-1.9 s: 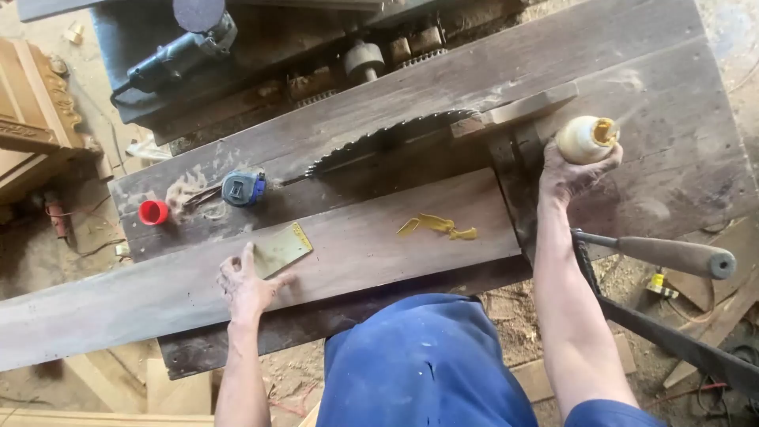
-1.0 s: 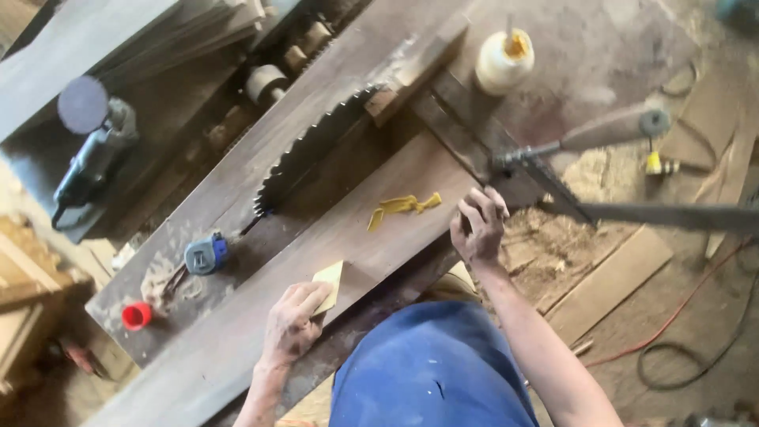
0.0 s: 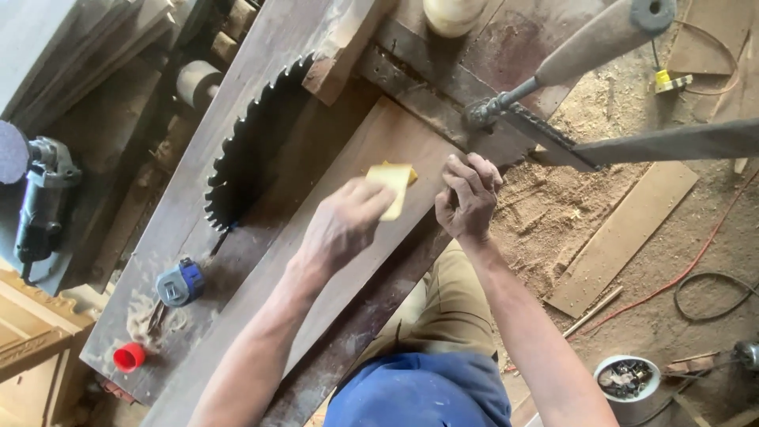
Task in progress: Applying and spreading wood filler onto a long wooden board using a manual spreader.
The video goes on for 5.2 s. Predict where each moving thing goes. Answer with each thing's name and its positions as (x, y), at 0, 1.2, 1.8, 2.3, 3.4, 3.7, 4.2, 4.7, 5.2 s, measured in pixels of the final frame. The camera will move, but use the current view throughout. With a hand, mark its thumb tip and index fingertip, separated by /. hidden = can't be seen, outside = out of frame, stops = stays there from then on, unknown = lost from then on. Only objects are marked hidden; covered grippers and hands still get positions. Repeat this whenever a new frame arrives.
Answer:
pale yellow rectangular spreader: (387, 191) (408, 162) (429, 196) (400, 214) (351, 229) (342, 197) (340, 254) (308, 234) (356, 247)
left hand: (382, 206)/(389, 199) (397, 180)/(405, 172) (425, 213)/(428, 210) (386, 238)/(403, 220) (345, 257)/(356, 244) (338, 216)/(345, 205) (335, 279)/(345, 260) (309, 259)/(314, 239) (347, 267)/(360, 245)
right hand: (447, 188)/(441, 179) (450, 185)/(447, 180) (471, 179)/(467, 167) (471, 183)/(457, 165) (463, 182)/(447, 175) stops

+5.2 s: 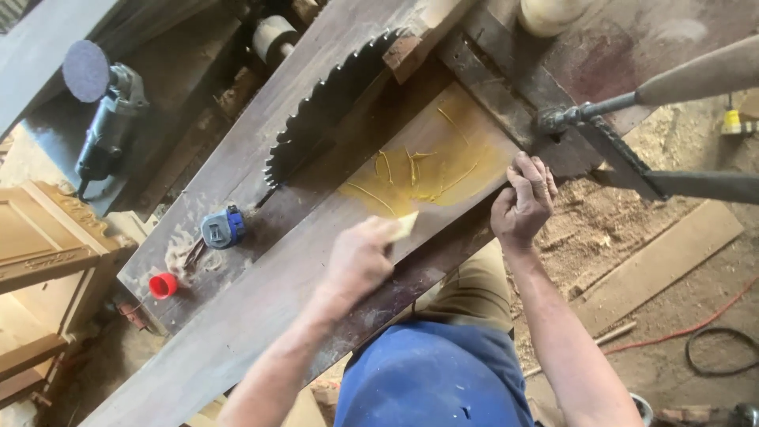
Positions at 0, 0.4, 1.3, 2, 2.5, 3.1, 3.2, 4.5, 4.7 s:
pale yellow rectangular spreader: (400, 227) (400, 200) (368, 175) (364, 260) (332, 239) (358, 254) (363, 263) (392, 283) (338, 277)
left hand: (388, 244)/(404, 226) (389, 204)/(391, 199) (363, 182)/(352, 180) (359, 285)/(360, 269) (323, 247)/(327, 235) (348, 264)/(350, 257) (354, 272)/(354, 262) (389, 308)/(392, 295) (346, 283)/(329, 294)

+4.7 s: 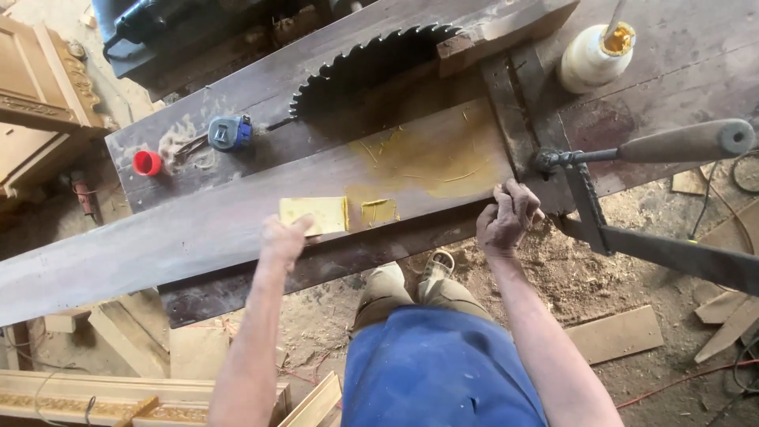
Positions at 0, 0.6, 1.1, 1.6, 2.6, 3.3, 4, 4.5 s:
pale yellow rectangular spreader: (314, 215) (326, 214) (273, 220) (276, 205) (323, 179) (272, 197) (265, 208) (293, 242)
left hand: (319, 222)/(299, 227) (322, 224)/(319, 219) (263, 228)/(267, 243) (273, 209)/(279, 208) (318, 198)/(323, 186) (270, 201)/(267, 194) (254, 229)/(258, 239) (297, 264)/(295, 245)
right hand: (501, 202)/(493, 190) (505, 200)/(497, 190) (508, 201)/(498, 191) (508, 197)/(496, 191) (508, 197)/(497, 189) (500, 193)/(493, 184) (502, 188)/(507, 177) (509, 191)/(504, 192)

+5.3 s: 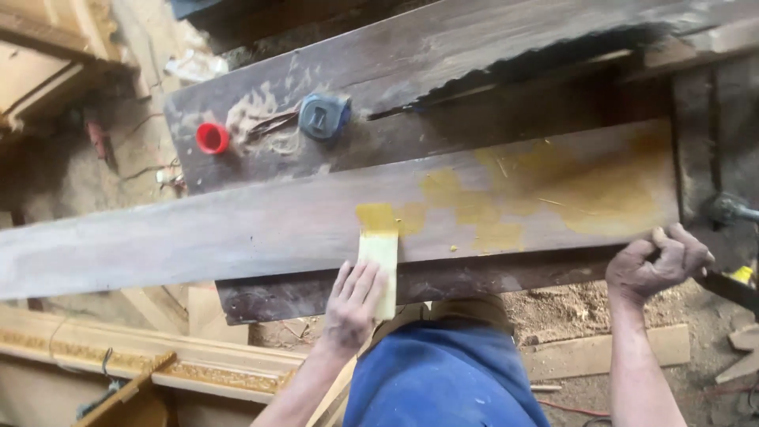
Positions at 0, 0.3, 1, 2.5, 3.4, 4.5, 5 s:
pale yellow rectangular spreader: (377, 273) (330, 219) (371, 250) (393, 244) (507, 178) (517, 175) (546, 183)
left hand: (369, 285)/(385, 267) (330, 224)/(339, 231) (376, 258)/(373, 249) (393, 251)/(388, 251) (503, 189)/(489, 186) (507, 187)/(497, 177) (520, 202)/(512, 188)

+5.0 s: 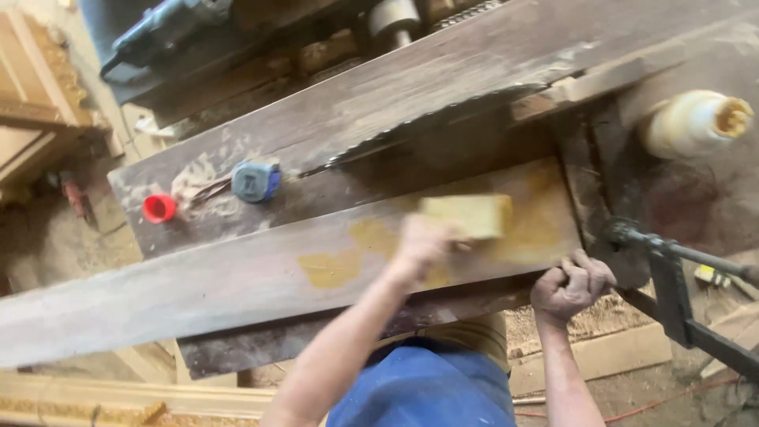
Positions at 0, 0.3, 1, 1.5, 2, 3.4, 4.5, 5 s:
pale yellow rectangular spreader: (465, 217) (371, 253) (314, 217) (351, 249) (322, 262) (270, 244) (283, 294) (291, 259)
left hand: (443, 237)/(438, 224) (361, 276)/(377, 250) (319, 223)/(320, 229) (357, 256)/(348, 259) (319, 280)/(324, 259) (271, 250)/(265, 256) (279, 311)/(283, 292) (284, 269)/(282, 269)

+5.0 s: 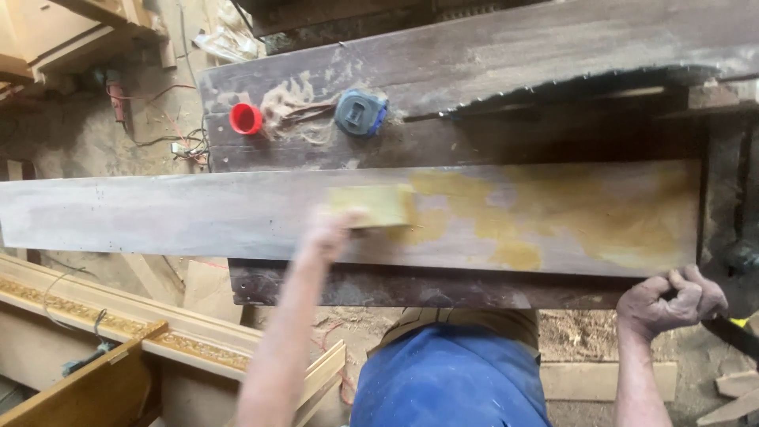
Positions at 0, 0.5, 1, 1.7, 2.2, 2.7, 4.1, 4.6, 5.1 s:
pale yellow rectangular spreader: (370, 205) (360, 216) (298, 186) (385, 237) (329, 208) (443, 271) hidden hidden hidden
left hand: (361, 214)/(358, 214) (361, 232)/(362, 216) (302, 190)/(300, 183) (383, 251)/(389, 237) (332, 217)/(327, 212) (428, 278)/(441, 267) (368, 214)/(377, 200) unknown
right hand: (676, 285)/(667, 283) (672, 288)/(665, 283) (670, 289)/(666, 282) (671, 293)/(669, 288) (674, 289)/(668, 284) (678, 288)/(670, 283) (663, 283)/(662, 294) (635, 273)/(635, 277) (668, 282)/(647, 289)

